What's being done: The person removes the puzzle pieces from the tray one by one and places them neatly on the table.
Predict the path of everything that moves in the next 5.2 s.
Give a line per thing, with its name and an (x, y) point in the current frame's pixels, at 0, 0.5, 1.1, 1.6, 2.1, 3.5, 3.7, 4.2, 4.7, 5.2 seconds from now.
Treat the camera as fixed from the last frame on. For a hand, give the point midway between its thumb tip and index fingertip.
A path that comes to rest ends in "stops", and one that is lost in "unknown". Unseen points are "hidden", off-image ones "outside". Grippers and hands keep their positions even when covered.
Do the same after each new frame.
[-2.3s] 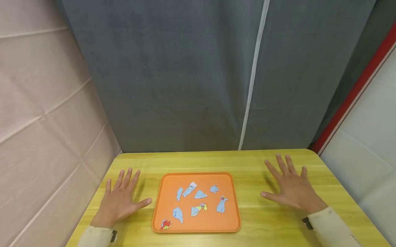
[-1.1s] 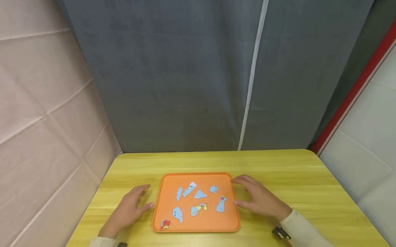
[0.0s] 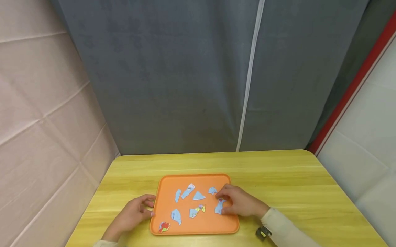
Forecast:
long blue puzzle piece with red spot: (220, 206) (220, 210) (222, 211) (223, 204) (230, 201) (248, 213) stops
right hand: (218, 207) (219, 208) (224, 211) (225, 205) (230, 201) (248, 213) (249, 213) (248, 211) (238, 203) (225, 193)

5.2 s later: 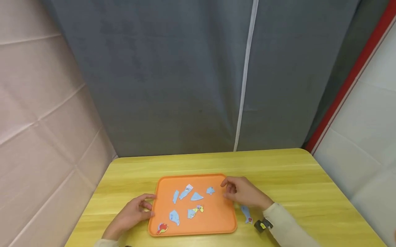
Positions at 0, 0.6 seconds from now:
right hand: (223, 193) (212, 190)

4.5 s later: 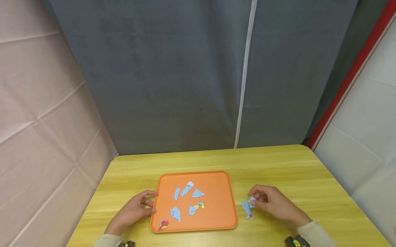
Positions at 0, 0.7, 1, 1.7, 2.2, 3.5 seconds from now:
small jagged blue puzzle piece: (252, 202) (258, 210) (258, 213) stops
right hand: (251, 201) (258, 210) (258, 212) (258, 212) (252, 205) (222, 187)

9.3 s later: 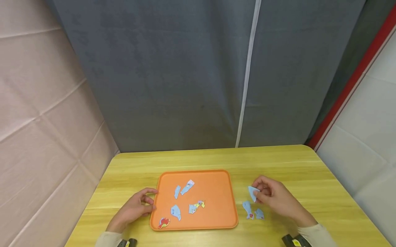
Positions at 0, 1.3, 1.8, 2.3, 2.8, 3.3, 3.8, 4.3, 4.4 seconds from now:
triangular blue puzzle piece: (253, 192) (270, 208) (268, 210) stops
right hand: (254, 193) (267, 206) (265, 209) (265, 208) (259, 198) (247, 191) (231, 187) (211, 191) (207, 193)

